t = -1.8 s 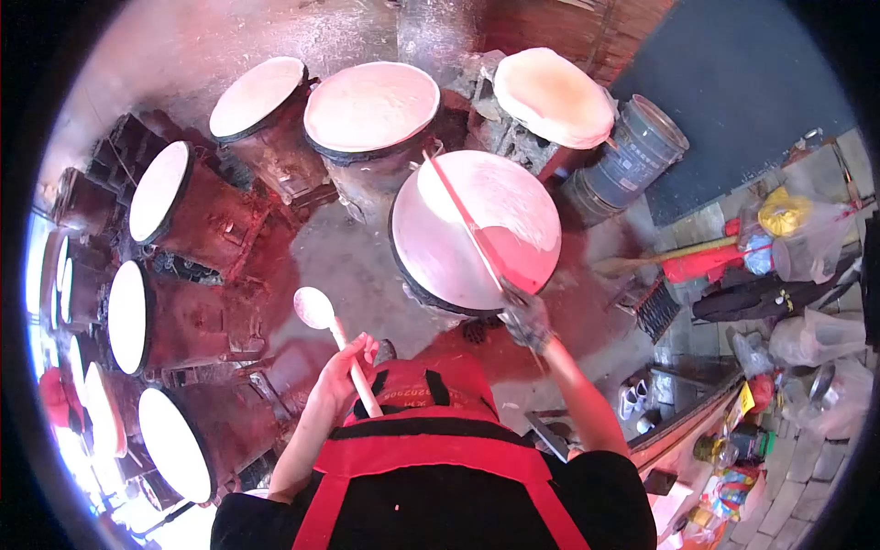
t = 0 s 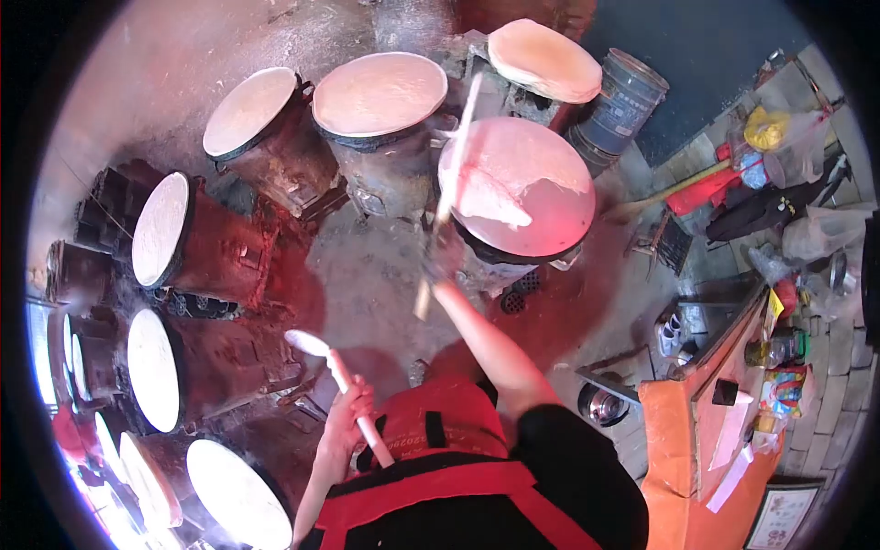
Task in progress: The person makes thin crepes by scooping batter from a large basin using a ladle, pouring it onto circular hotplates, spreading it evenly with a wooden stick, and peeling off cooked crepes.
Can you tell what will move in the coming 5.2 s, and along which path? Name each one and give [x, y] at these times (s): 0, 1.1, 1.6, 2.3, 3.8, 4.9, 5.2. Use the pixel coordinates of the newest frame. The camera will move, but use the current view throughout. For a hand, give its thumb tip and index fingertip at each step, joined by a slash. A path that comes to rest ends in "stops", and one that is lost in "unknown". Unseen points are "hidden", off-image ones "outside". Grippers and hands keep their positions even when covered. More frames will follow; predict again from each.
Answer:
metal ladle with white handle: [340, 373] [370, 357] [438, 328] [491, 296] [534, 232] [298, 297] [264, 225]
long flat wooden stick: [448, 197] [529, 265] [569, 255] [564, 220] [543, 254] [439, 228] [389, 150]
left hand: [359, 384]/[359, 381] [397, 364]/[397, 364] [459, 333]/[460, 338] [501, 312]/[500, 314] [536, 237]/[537, 240] [308, 307]/[306, 314] [275, 245]/[278, 244]
right hand: [440, 238]/[449, 225] [538, 289]/[524, 300] [583, 284]/[572, 294] [578, 237]/[572, 235] [556, 291]/[545, 286] [466, 267]/[468, 249] [409, 196]/[415, 193]

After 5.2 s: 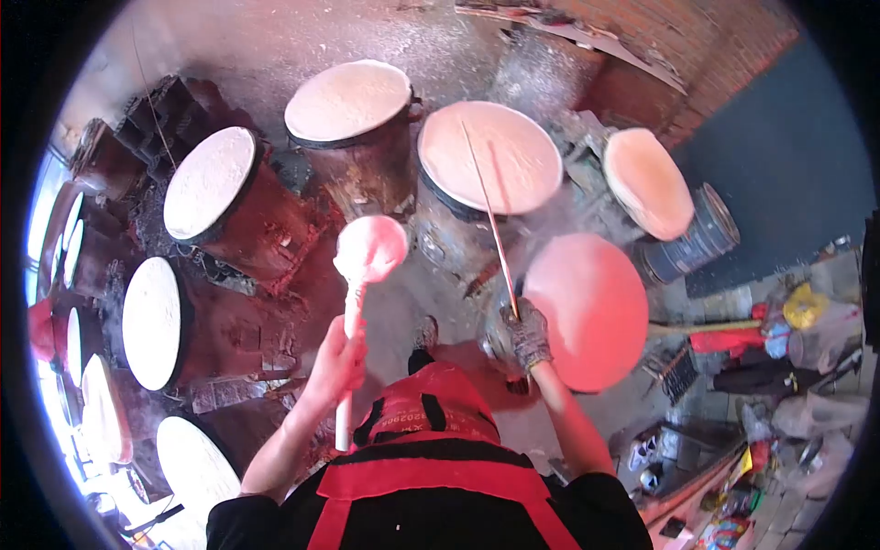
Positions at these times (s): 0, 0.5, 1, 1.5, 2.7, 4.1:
metal ladle with white handle: [355, 302] [361, 191] [390, 95] [474, 71] [507, 93] [352, 182]
long flat wooden stick: [499, 252] [420, 161] [708, 88] [666, 242] [509, 172] [513, 165]
thin round crepe: [490, 157] [490, 157] [624, 105] [643, 185] [644, 164] [644, 164]
left hand: [365, 335]/[365, 330] [361, 199]/[370, 203] [386, 101]/[390, 106] [464, 71]/[472, 76] [484, 90]/[490, 88] [365, 195]/[365, 198]
right hand: [502, 311]/[507, 307] [472, 181]/[477, 174] [678, 109]/[679, 115] [671, 232]/[665, 233] [490, 183]/[510, 179] [518, 191]/[519, 180]

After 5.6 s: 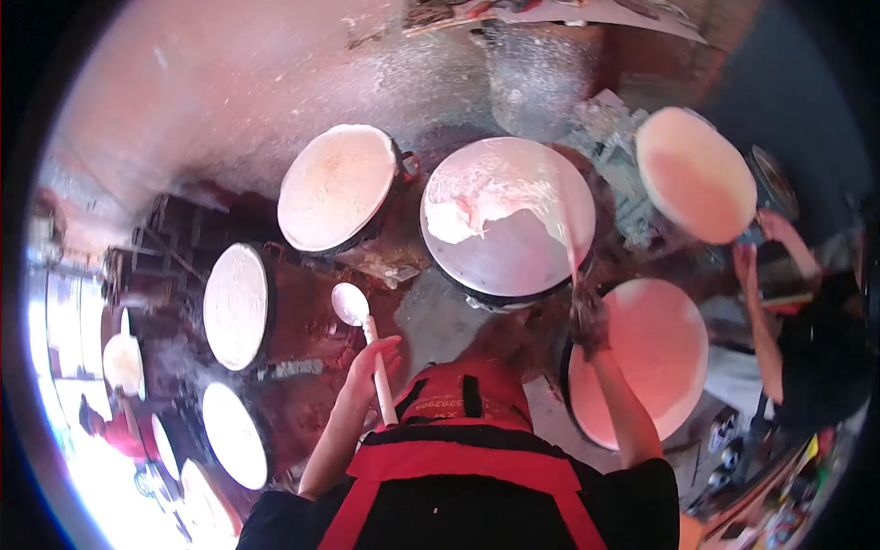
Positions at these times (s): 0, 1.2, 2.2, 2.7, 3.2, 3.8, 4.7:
metal ladle with white handle: [371, 335] [302, 366] [303, 371] [335, 370] [389, 371] [385, 353] [386, 321]
long flat wooden stick: [572, 261] [450, 278] [439, 292] [486, 307] [544, 289] [524, 297] [503, 305]
left hand: [385, 343]/[394, 340] [309, 379]/[320, 378] [312, 383]/[324, 383] [345, 384]/[358, 383] [400, 386]/[411, 384] [401, 377]/[404, 374] [393, 335]/[393, 342]
right hand: [575, 304]/[564, 291] [429, 293]/[436, 287] [439, 313]/[425, 323] [498, 338]/[479, 346] [551, 319]/[538, 334] [531, 324]/[525, 307] [513, 347]/[517, 330]

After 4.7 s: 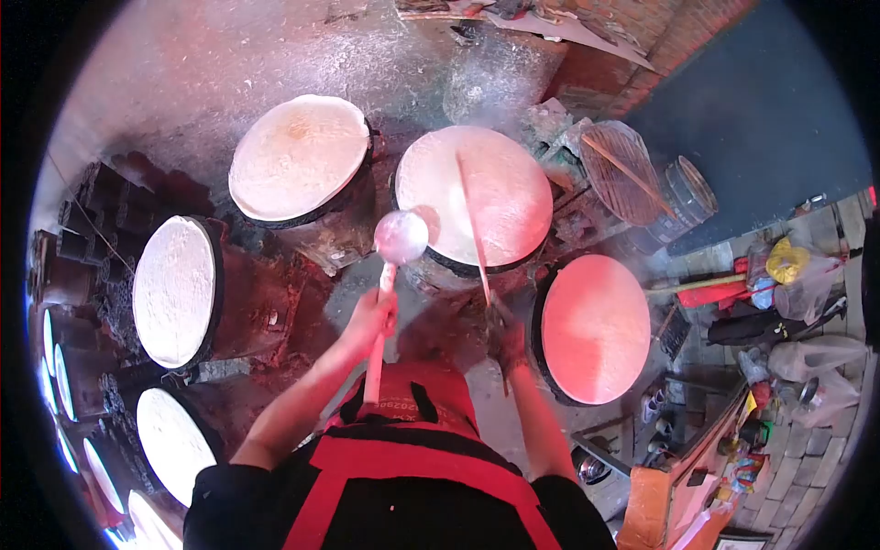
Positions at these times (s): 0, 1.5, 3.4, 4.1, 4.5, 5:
metal ladle with white handle: [386, 283] [239, 347] [379, 328] outside outside outside
long flat wooden stick: [483, 272] [235, 207] [645, 190] outside outside outside
left hand: [395, 298]/[394, 306] [251, 349]/[252, 352] [382, 348]/[385, 336] outside outside outside
right hand: [495, 311]/[496, 296] [275, 230]/[280, 210] [624, 203]/[617, 201] outside outside outside

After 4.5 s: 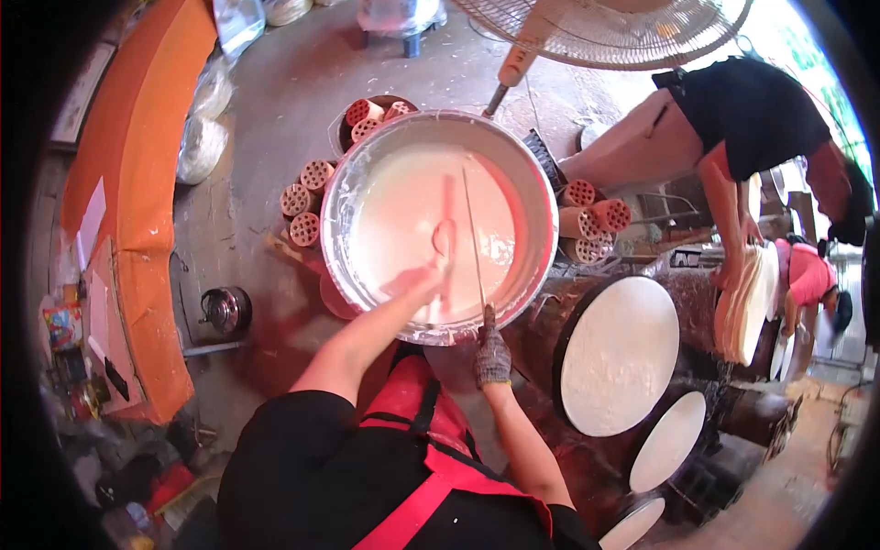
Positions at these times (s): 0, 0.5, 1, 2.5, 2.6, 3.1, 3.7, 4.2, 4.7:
metal ladle with white handle: [440, 264] [504, 287] [506, 311] outside outside outside outside outside outside
long flat wooden stick: [478, 275] [521, 316] [638, 339] outside outside outside outside stops
left hand: [439, 267]/[436, 261] [509, 281]/[514, 288] [529, 294]/[519, 320] outside outside outside outside outside outside
right hand: [482, 341]/[493, 313] [526, 415]/[540, 380] [577, 446]/[607, 429] outside outside outside outside outside outside

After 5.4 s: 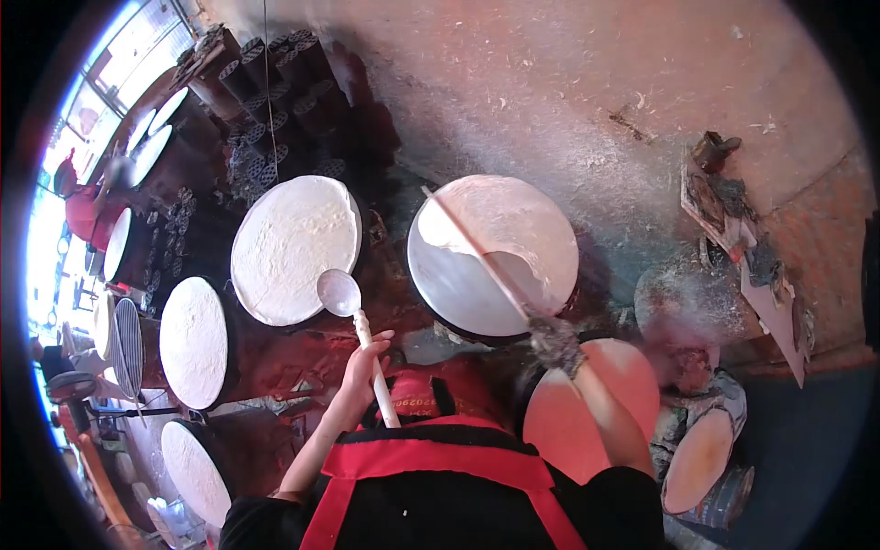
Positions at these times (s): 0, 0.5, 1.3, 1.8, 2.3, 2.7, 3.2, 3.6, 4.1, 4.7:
metal ladle with white handle: [363, 331] [365, 358] [338, 345] [254, 374] [274, 381] [297, 392] [353, 393] [369, 391] [363, 378] [379, 379]
long flat wooden stick: [492, 271] [525, 258] [478, 358] [395, 242] [447, 326] [461, 345] [508, 341] [493, 313] [500, 340] [503, 315]
left hand: [384, 346]/[388, 335] [388, 372]/[390, 363] [348, 370]/[357, 364] [267, 398]/[272, 391] [283, 406]/[291, 392] [310, 416]/[317, 405] [366, 417]/[374, 407] [384, 416]/[391, 406] [373, 402]/[376, 399] [386, 389]/[382, 393]
right hand: [539, 312]/[526, 300] [556, 299]/[546, 288] [488, 417]/[485, 405] [387, 255]/[385, 252] [429, 338]/[410, 336] [454, 369]/[445, 374] [506, 373]/[492, 381] [503, 334]/[498, 329] [493, 354]/[501, 341] [508, 351]/[509, 339]

